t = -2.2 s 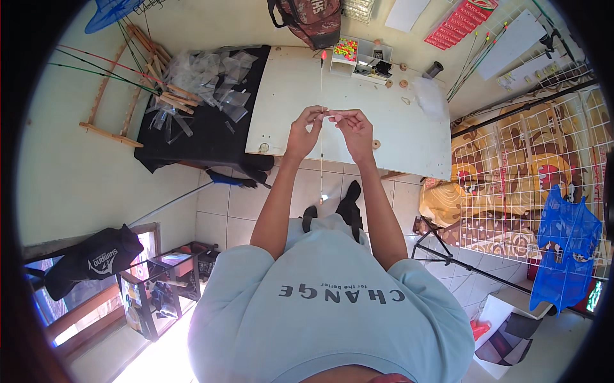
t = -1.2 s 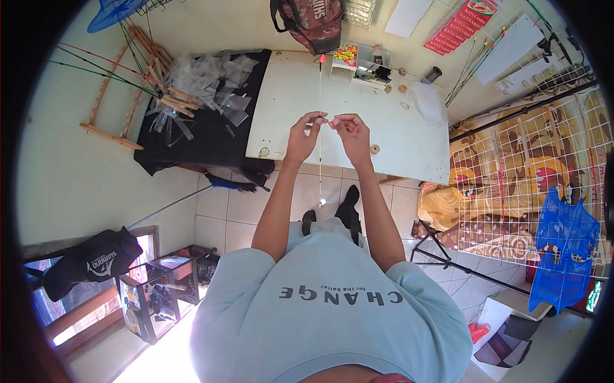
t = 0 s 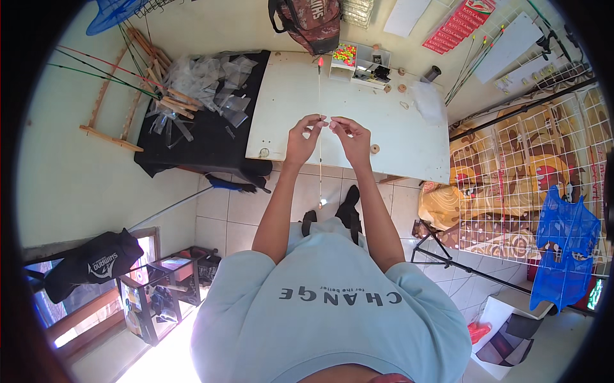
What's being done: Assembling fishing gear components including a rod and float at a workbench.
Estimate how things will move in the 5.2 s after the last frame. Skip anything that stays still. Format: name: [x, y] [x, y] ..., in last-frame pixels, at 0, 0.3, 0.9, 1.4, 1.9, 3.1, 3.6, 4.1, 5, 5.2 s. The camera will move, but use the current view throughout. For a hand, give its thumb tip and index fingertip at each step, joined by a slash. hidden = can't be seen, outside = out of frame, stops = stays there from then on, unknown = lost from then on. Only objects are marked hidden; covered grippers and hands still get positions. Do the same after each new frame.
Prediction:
right hand: [333, 126]/[333, 117] [336, 125]/[335, 119] [343, 119]/[343, 117] [335, 121]/[334, 117] [331, 123]/[329, 120] stops

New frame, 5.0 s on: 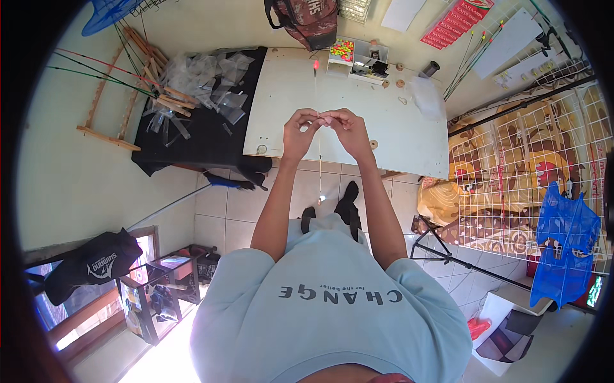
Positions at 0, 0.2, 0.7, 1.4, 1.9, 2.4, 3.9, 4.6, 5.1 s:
thin pale yellow fishing rod with wooden handle: [319, 138] [320, 138] [319, 138] [320, 138] [318, 138] [319, 137] [320, 131] [328, 115] [335, 88]
left hand: [322, 121]/[316, 114] [322, 121]/[317, 113] [321, 120]/[320, 117] [324, 122]/[322, 119] [320, 121]/[318, 116] [319, 119]/[320, 113] [319, 128]/[319, 126] [323, 141]/[323, 133] [329, 118]/[331, 111]
right hand: [328, 120]/[322, 116] [329, 120]/[323, 114] [330, 120]/[328, 114] [329, 121]/[326, 119] [330, 122]/[330, 121] [330, 129]/[330, 127] [320, 140]/[319, 134] [326, 121]/[325, 117] [322, 148]/[322, 141]

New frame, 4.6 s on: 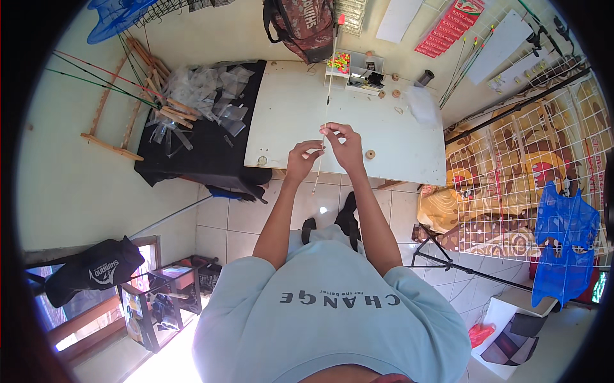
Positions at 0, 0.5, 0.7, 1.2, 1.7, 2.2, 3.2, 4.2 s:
thin pale yellow fishing rod with wooden handle: [325, 126] [331, 99] [335, 93] [343, 79] [333, 73] [307, 58] [251, 73] [239, 97]
left hand: [321, 152]/[321, 144] [326, 129]/[328, 122] [328, 127]/[322, 110] [332, 151]/[333, 147] [336, 113]/[336, 107] [325, 121]/[319, 104] [316, 120]/[315, 117] [309, 124]/[307, 120]
right hand: [324, 132]/[322, 128] [320, 159]/[320, 152] [325, 150]/[322, 145] [337, 114]/[337, 103] [328, 161]/[326, 152] [333, 135]/[331, 131] stops

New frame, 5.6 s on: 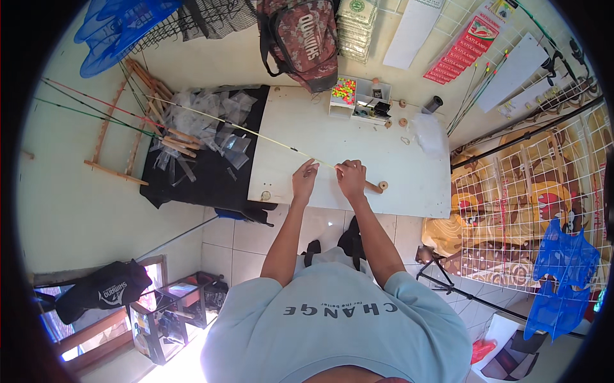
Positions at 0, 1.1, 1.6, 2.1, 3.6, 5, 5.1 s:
thin pale yellow fishing rod with wooden handle: [262, 136] [298, 157] [304, 156] [309, 151] stops
small round wooden spool: [384, 185] [384, 185] [384, 185] [384, 185] [386, 161] [390, 149] [391, 149]
left hand: [315, 168]/[313, 160] [352, 175]/[353, 162] [362, 183]/[364, 169] [363, 171]/[364, 161] [382, 163]/[380, 149] [396, 153]/[399, 142] [398, 153]/[401, 142]
right hand: [339, 170]/[337, 169] [368, 169]/[366, 161] [383, 183]/[390, 174] [386, 172]/[392, 161] [399, 160]/[400, 148] [406, 153]/[408, 143] [406, 153]/[408, 144]

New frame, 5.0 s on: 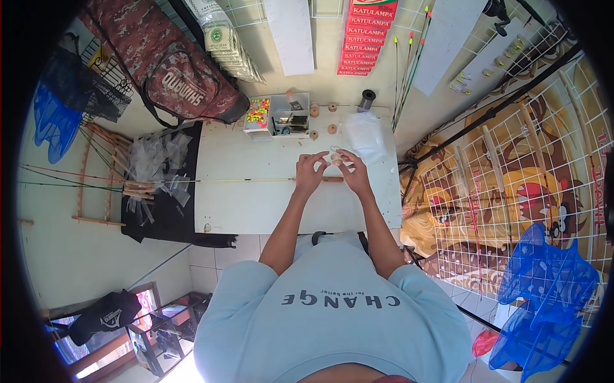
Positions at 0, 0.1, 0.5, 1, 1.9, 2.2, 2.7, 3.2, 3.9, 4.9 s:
small round wooden spool: [335, 157] [336, 156] [331, 156] [328, 152] [321, 134] [314, 132] [310, 134] [319, 145] [312, 136] [312, 134]
left hand: [326, 165]/[327, 153] [328, 166]/[329, 153] [326, 162]/[326, 151] [327, 162]/[325, 147] [319, 144]/[315, 131] [315, 142]/[310, 130] [313, 144]/[309, 131] [317, 152]/[319, 140] [314, 143]/[309, 132] [315, 140]/[310, 130]
right hand: [336, 164]/[339, 152] [336, 164]/[339, 153] [330, 165]/[335, 153] [329, 158]/[332, 151] [318, 146]/[320, 130] [319, 145]/[318, 137] [323, 148]/[321, 146] [328, 145]/[327, 142] [322, 148]/[322, 145] [320, 149]/[319, 145]

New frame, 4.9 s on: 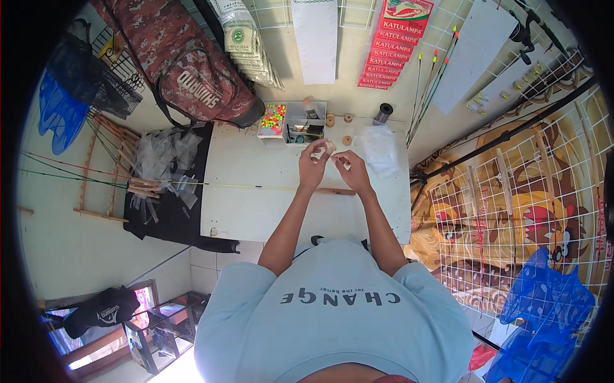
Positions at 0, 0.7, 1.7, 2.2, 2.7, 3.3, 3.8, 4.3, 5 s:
small round wooden spool: [329, 146] [336, 158] [326, 155] [333, 159] [341, 156] [351, 161] [350, 159] [349, 166] [348, 170]
left hand: [330, 152]/[325, 141] [332, 162]/[335, 150] [319, 159]/[325, 146] [329, 155]/[330, 150] [339, 156]/[338, 152] [340, 170]/[340, 161] [339, 170]/[338, 168] [337, 168]/[336, 165] [331, 173]/[331, 172]
right hand: [334, 161]/[334, 157] [343, 158]/[343, 155] [334, 159]/[333, 159] [335, 162]/[335, 158] [343, 166]/[342, 150] [351, 166]/[350, 155] [350, 165]/[348, 151] [346, 172]/[343, 159] [346, 178]/[343, 164]

